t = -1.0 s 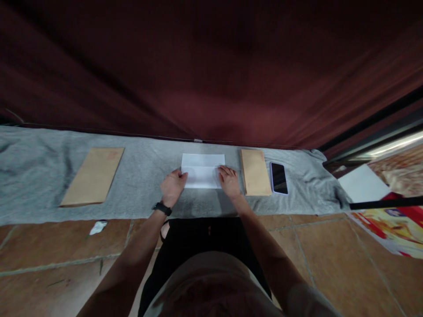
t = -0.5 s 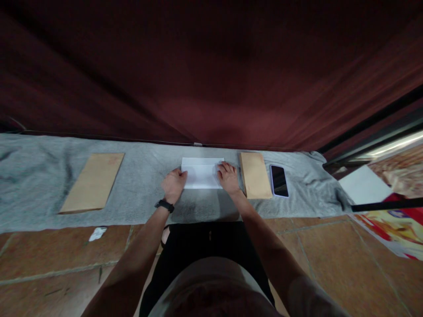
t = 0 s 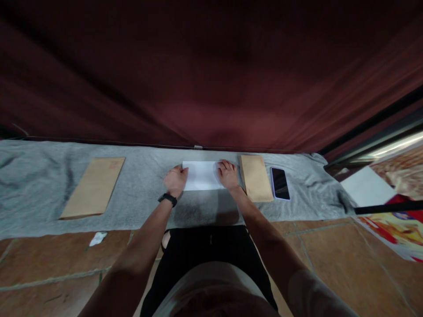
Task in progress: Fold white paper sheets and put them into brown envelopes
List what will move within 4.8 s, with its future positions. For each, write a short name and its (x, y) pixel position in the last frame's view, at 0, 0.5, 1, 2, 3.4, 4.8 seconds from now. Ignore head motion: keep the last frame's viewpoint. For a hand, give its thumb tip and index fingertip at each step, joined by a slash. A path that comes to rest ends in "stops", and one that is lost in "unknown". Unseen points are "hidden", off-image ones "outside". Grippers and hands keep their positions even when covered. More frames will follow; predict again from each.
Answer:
white paper sheet: (203, 175) (203, 176) (203, 175) (206, 191) stops
left hand: (186, 170)/(182, 173) (187, 169)/(182, 173) (185, 177)/(179, 175) (192, 199)/(188, 200) (199, 189)/(196, 176) (209, 188)/(206, 176)
right hand: (219, 169)/(217, 165) (211, 176)/(212, 167) (209, 178)/(211, 168) (209, 200)/(209, 189) (206, 191)/(207, 181) (217, 186)/(221, 175)

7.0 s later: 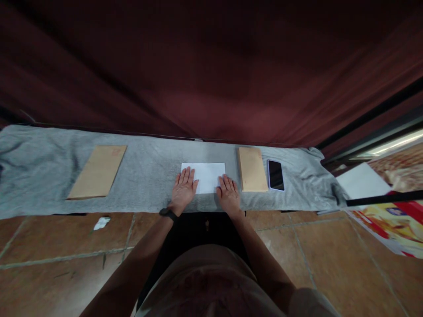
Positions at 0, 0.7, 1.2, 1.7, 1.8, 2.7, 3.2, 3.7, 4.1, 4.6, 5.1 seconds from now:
left hand: (196, 182)/(193, 170) (203, 194)/(206, 181) (194, 197)/(188, 183) (202, 177)/(203, 166) (202, 176)/(200, 166) (207, 181)/(207, 171) (198, 185)/(194, 173) (191, 186)/(187, 174) (202, 177)/(203, 168) (192, 179)/(186, 169) (181, 187)/(178, 177)
right hand: (218, 189)/(220, 178) (206, 193)/(207, 182) (217, 195)/(221, 182) (204, 176)/(206, 168) (206, 175)/(207, 167) (209, 182)/(208, 172) (215, 184)/(218, 173) (219, 184)/(221, 174) (203, 177)/(205, 167) (214, 176)/(218, 166) (223, 182)/(229, 172)

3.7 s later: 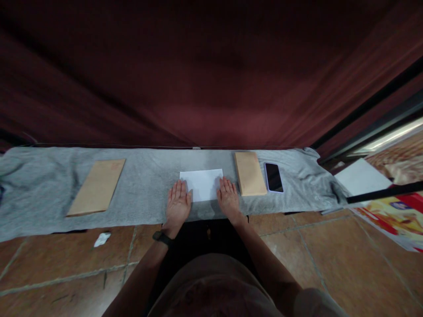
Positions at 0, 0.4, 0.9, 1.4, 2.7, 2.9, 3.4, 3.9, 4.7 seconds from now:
left hand: (190, 195)/(185, 182) (201, 185)/(201, 175) (191, 188)/(184, 177) (180, 196)/(176, 186) (202, 206)/(199, 195) (206, 193)/(203, 184) (202, 184)/(201, 174) (199, 184)/(195, 174) (194, 184)/(185, 175)
right hand: (218, 190)/(220, 180) (201, 185)/(203, 174) (212, 182)/(216, 172) (221, 188)/(227, 178) (215, 209)/(218, 195) (215, 209)/(218, 195) (209, 195)/(210, 185) (205, 182)/(207, 172) (217, 183)/(221, 174)

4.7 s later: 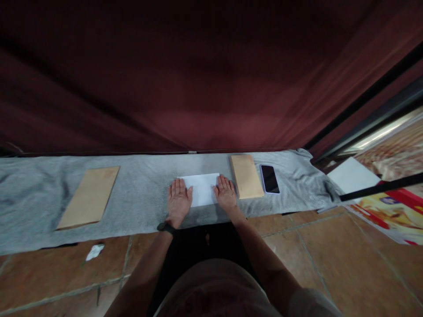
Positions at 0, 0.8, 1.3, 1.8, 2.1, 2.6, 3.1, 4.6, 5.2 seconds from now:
left hand: (191, 189)/(182, 181) (197, 190)/(194, 179) (193, 190)/(189, 180) (184, 196)/(178, 185) (188, 201)/(182, 189) (186, 211)/(180, 199) (183, 201)/(179, 194) (186, 198)/(181, 184) (186, 197)/(182, 186)
right hand: (215, 188)/(218, 178) (215, 186)/(218, 177) (202, 185)/(204, 176) (216, 188)/(219, 178) (217, 194)/(219, 183) (213, 208)/(215, 195) (213, 209)/(214, 195) (225, 201)/(225, 192) (227, 204)/(224, 195)

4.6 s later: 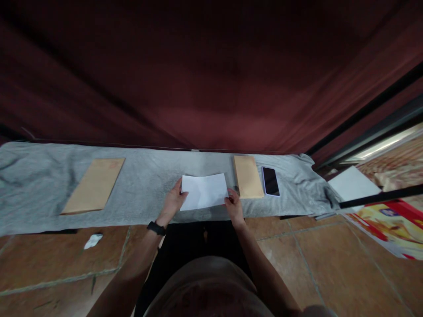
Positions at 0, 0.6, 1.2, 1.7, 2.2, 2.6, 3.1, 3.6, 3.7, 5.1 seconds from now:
left hand: (187, 193)/(183, 179) (188, 193)/(184, 181) (188, 193)/(184, 182) (188, 191)/(185, 181) (187, 187)/(181, 179) (189, 186)/(186, 178) (188, 187)/(184, 179) (208, 189)/(207, 180) (210, 189)/(209, 180) (201, 187)/(198, 176)
right hand: (225, 199)/(226, 191) (227, 202)/(225, 193) (227, 203)/(225, 196) (207, 196)/(205, 186) (217, 192)/(217, 182) (218, 194)/(218, 184) (207, 189)/(207, 180) (210, 190)/(208, 180) (212, 189)/(210, 180) (211, 186)/(213, 176)

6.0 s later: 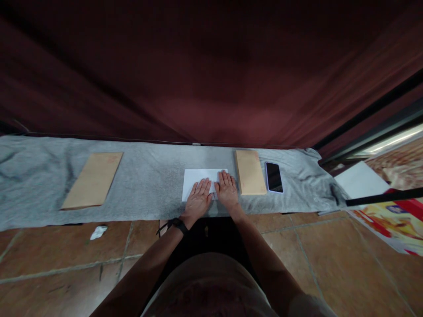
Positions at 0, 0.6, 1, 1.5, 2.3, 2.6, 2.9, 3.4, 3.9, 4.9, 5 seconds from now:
left hand: (211, 195)/(211, 183) (209, 210)/(212, 198) (209, 209)/(212, 199) (208, 209)/(212, 199) (204, 196)/(204, 184) (208, 187)/(207, 174) (203, 185)/(202, 174) (204, 184)/(204, 172) (197, 184)/(191, 171) (208, 189)/(206, 177) (208, 187)/(206, 176)
right hand: (216, 184)/(220, 173) (212, 189)/(210, 180) (208, 187)/(205, 179) (208, 187)/(205, 179) (213, 202)/(208, 195) (213, 202)/(209, 193) (214, 196)/(210, 188) (208, 182)/(210, 172) (217, 182)/(223, 172) stops

